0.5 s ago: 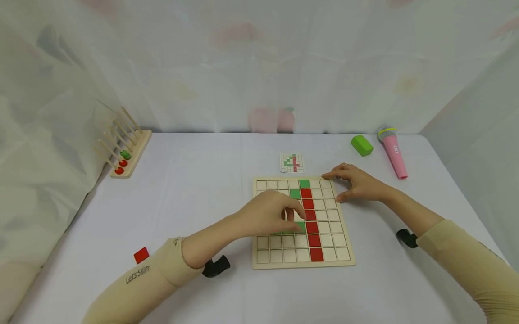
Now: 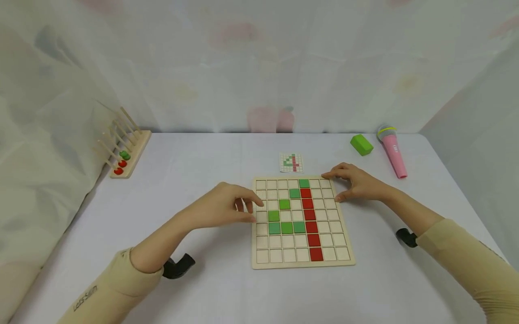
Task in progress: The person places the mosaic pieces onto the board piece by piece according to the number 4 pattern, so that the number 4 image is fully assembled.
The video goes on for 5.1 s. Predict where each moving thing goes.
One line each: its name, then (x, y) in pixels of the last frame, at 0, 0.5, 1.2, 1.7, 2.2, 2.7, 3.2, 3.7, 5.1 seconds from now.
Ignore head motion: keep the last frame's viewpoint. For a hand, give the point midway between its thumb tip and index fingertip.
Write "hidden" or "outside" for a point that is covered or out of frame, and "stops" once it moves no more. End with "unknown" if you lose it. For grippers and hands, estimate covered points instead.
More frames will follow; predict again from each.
red square mosaic tile: (141, 256) (141, 256) (141, 256) (141, 256) (144, 255) (157, 243) (167, 233) (193, 227) (325, 216)
left hand: (253, 216) (205, 219) (143, 246) (138, 255) (141, 254) (151, 243) (160, 235) (190, 227) (321, 214)

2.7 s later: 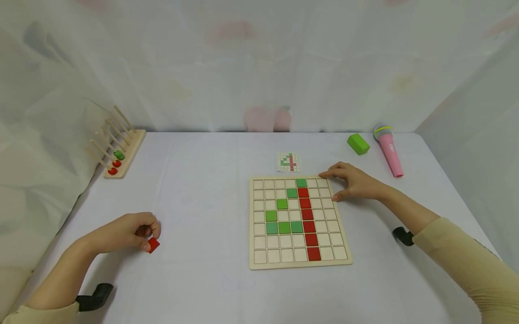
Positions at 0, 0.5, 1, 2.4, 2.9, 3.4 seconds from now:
red square mosaic tile: (152, 245) (163, 234) (189, 228) (323, 216) (324, 221) (322, 227)
left hand: (146, 245) (156, 236) (186, 228) (319, 213) (321, 218) (321, 224)

